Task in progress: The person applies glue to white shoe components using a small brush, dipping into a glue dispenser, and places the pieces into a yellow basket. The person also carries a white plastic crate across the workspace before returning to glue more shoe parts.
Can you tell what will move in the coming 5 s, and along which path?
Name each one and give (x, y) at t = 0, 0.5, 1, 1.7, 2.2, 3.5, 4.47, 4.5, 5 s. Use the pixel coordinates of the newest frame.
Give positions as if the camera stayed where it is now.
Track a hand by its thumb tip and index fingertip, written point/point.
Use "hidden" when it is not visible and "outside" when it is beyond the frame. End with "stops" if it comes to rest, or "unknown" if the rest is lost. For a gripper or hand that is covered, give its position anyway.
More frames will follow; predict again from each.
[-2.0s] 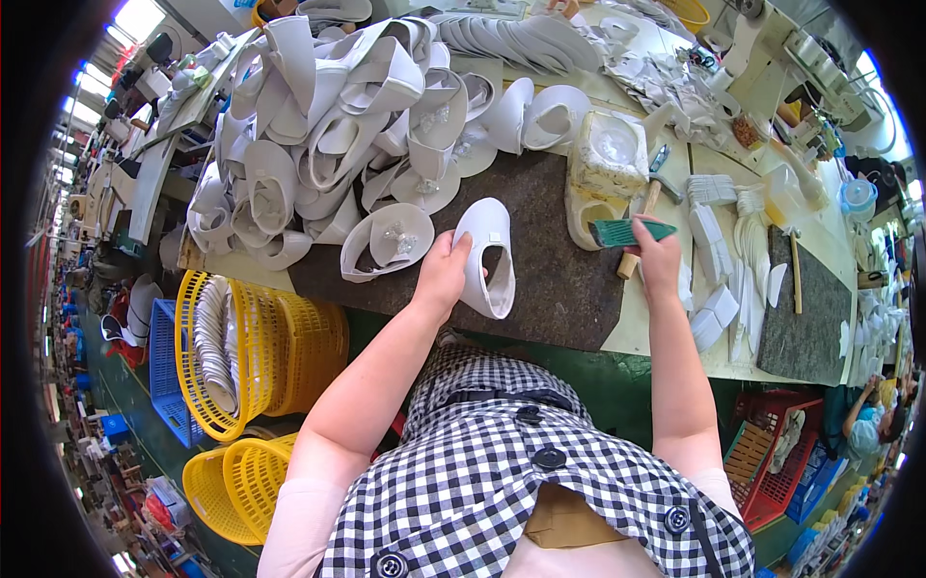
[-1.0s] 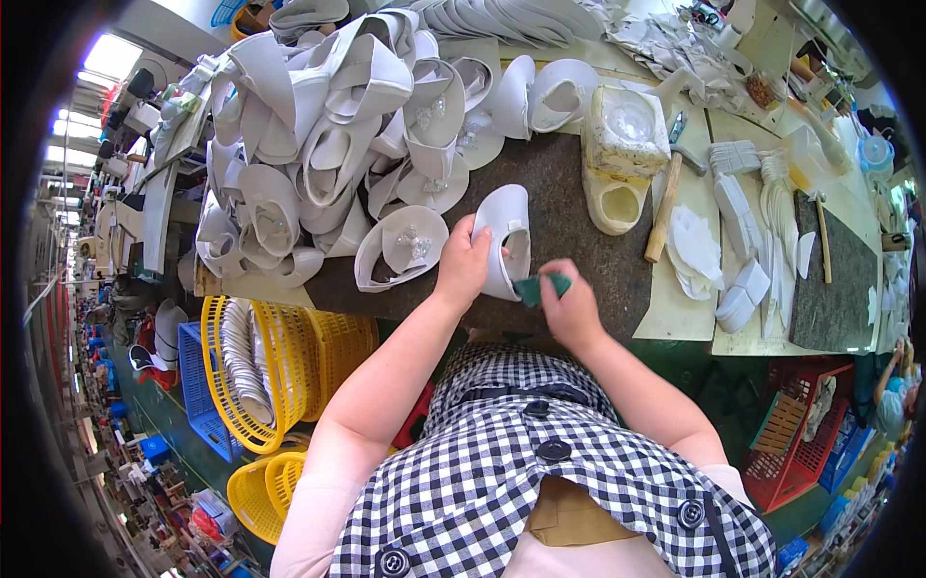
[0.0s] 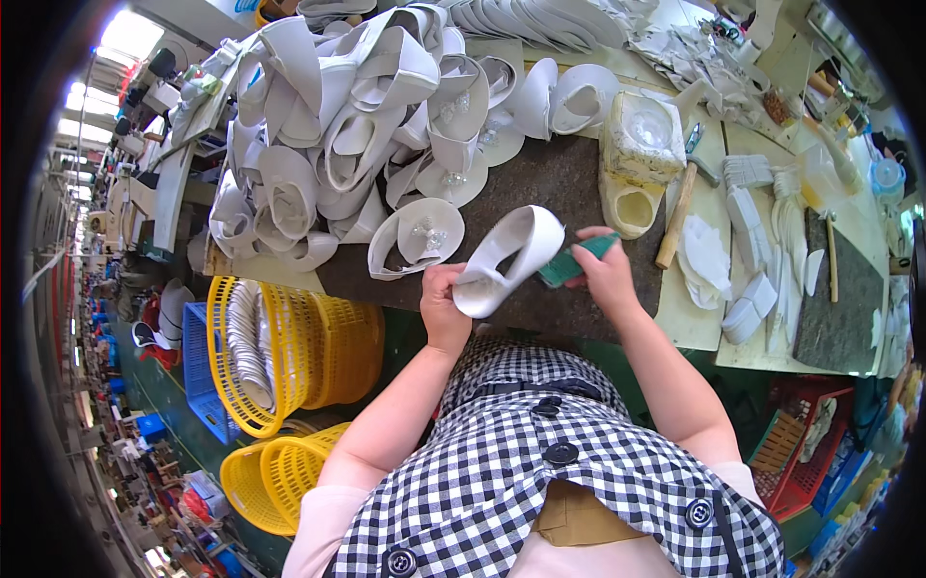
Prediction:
green glue brush: (576, 260) (663, 211) (534, 267) (562, 302) (596, 284) (552, 224) (549, 317) (551, 326) (567, 258)
white shoe upper: (508, 260) (530, 280) (520, 287) (528, 290) (516, 281) (540, 269) (503, 286) (503, 286) (490, 294)
left hand: (479, 285)/(473, 278) (505, 295)/(492, 283) (496, 297)/(492, 295) (486, 304)/(496, 302) (459, 292)/(462, 287) (512, 285)/(532, 274) (471, 307)/(488, 287) (469, 307)/(487, 287) (463, 310)/(481, 318)
right hand: (577, 249)/(580, 240) (670, 207)/(674, 201) (541, 257)/(540, 246) (558, 300)/(552, 290) (600, 282)/(601, 269) (557, 220)/(555, 206) (559, 314)/(561, 304) (556, 326)/(557, 317) (576, 247)/(574, 237)

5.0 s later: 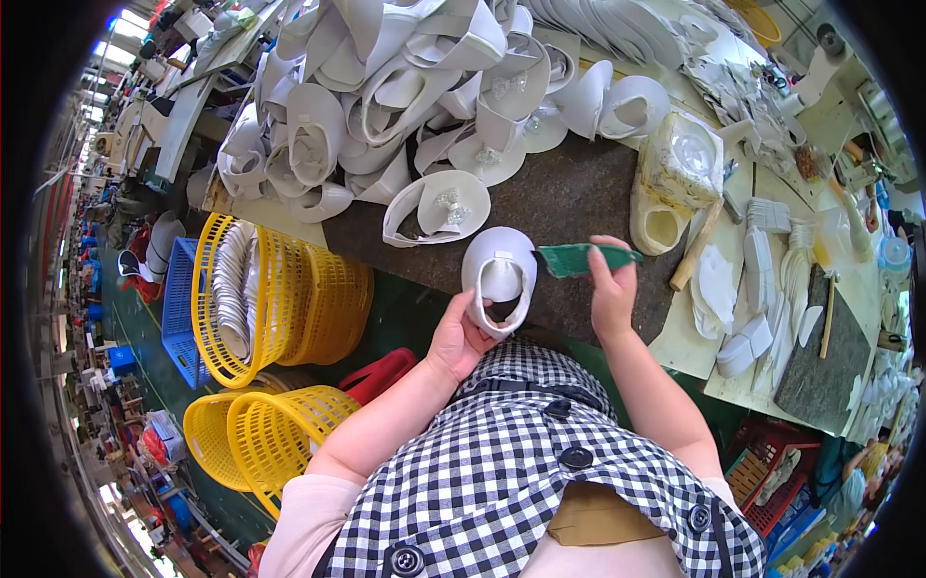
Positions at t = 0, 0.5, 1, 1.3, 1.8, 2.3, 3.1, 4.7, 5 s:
green glue brush: (584, 259) (485, 237) (594, 293) (541, 244) (583, 243) (448, 284) (467, 316) (503, 329) (522, 331)
white shoe upper: (499, 280) (507, 291) (516, 287) (519, 279) (415, 309) (309, 431) (334, 391) (313, 408) (299, 423)
left hand: (469, 292)/(486, 304) (469, 303)/(491, 296) (472, 303)/(494, 293) (473, 298)/(491, 296) (409, 348)/(396, 341) (310, 444)/(318, 439) (344, 393)/(357, 403) (299, 411)/(313, 415) (317, 321)/(332, 324)
right hand: (596, 250)/(595, 240) (483, 233)/(483, 222) (595, 277)/(602, 278) (548, 239)/(548, 220) (581, 235)/(584, 219) (443, 280)/(441, 266) (461, 313)/(463, 297) (493, 318)/(495, 313) (507, 306)/(518, 311)

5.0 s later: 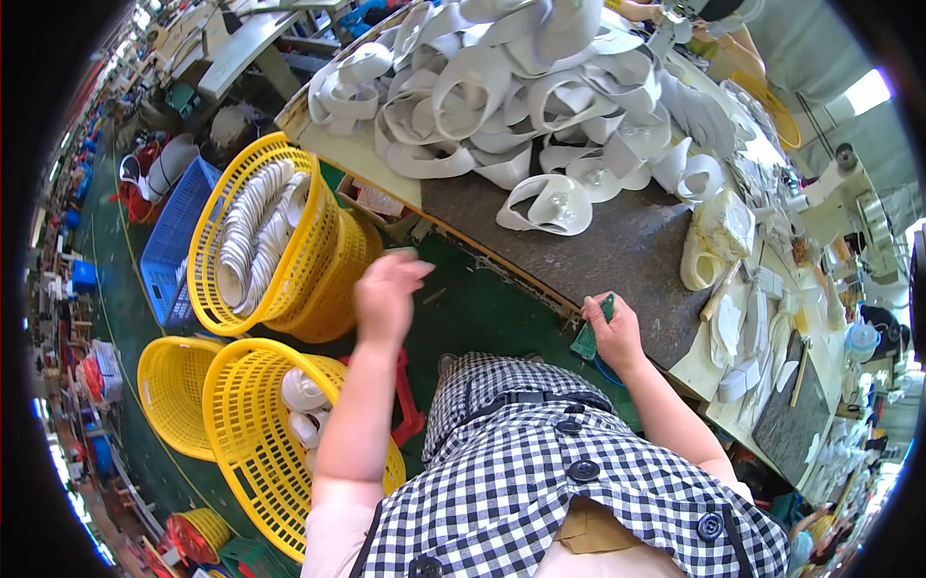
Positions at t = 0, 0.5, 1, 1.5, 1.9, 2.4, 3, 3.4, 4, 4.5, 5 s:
green glue brush: (593, 328) (658, 312) (651, 267) (658, 293) (676, 326) (711, 270) (645, 263) (644, 265) (615, 285) (663, 316) (660, 262)
white shoe upper: (546, 205) (580, 238) (634, 282) (631, 297) (591, 257) (601, 248) (600, 250) (632, 235) (592, 264) (601, 277) (594, 287)
left hand: (402, 272)/(413, 282) (570, 243)/(566, 236) (623, 286)/(627, 289) (632, 278)/(631, 283) (587, 251)/(585, 252) (598, 238)/(598, 240) (599, 240)/(600, 237) (628, 235)/(627, 227) (568, 289)/(563, 274) (563, 294)/(575, 275) (583, 289)/(563, 284)
right hand: (588, 303)/(590, 311) (646, 307)/(644, 297) (639, 272)/(655, 258) (646, 299)/(662, 284) (685, 302)/(678, 298) (713, 272)/(719, 266) (653, 263)/(655, 255) (644, 267)/(649, 256) (628, 277)/(632, 271) (669, 309)/(669, 302) (675, 258)/(674, 247)

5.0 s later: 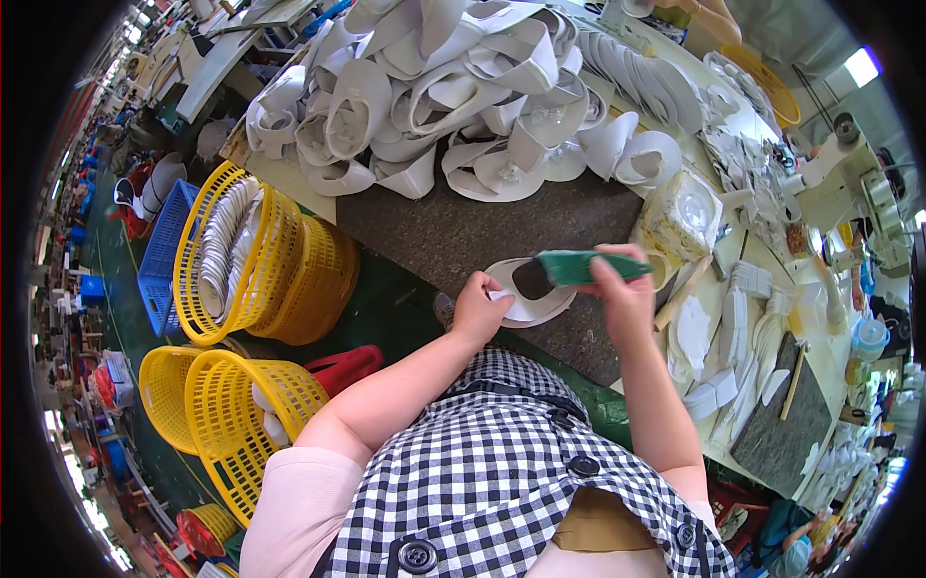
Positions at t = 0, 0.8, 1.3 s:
green glue brush: (582, 267) (562, 313) (573, 272)
left hand: (514, 295)/(496, 290) (488, 305)/(482, 300) (489, 306)/(484, 301)
right hand: (600, 263)/(602, 249) (557, 315)/(545, 301) (568, 279)/(570, 264)

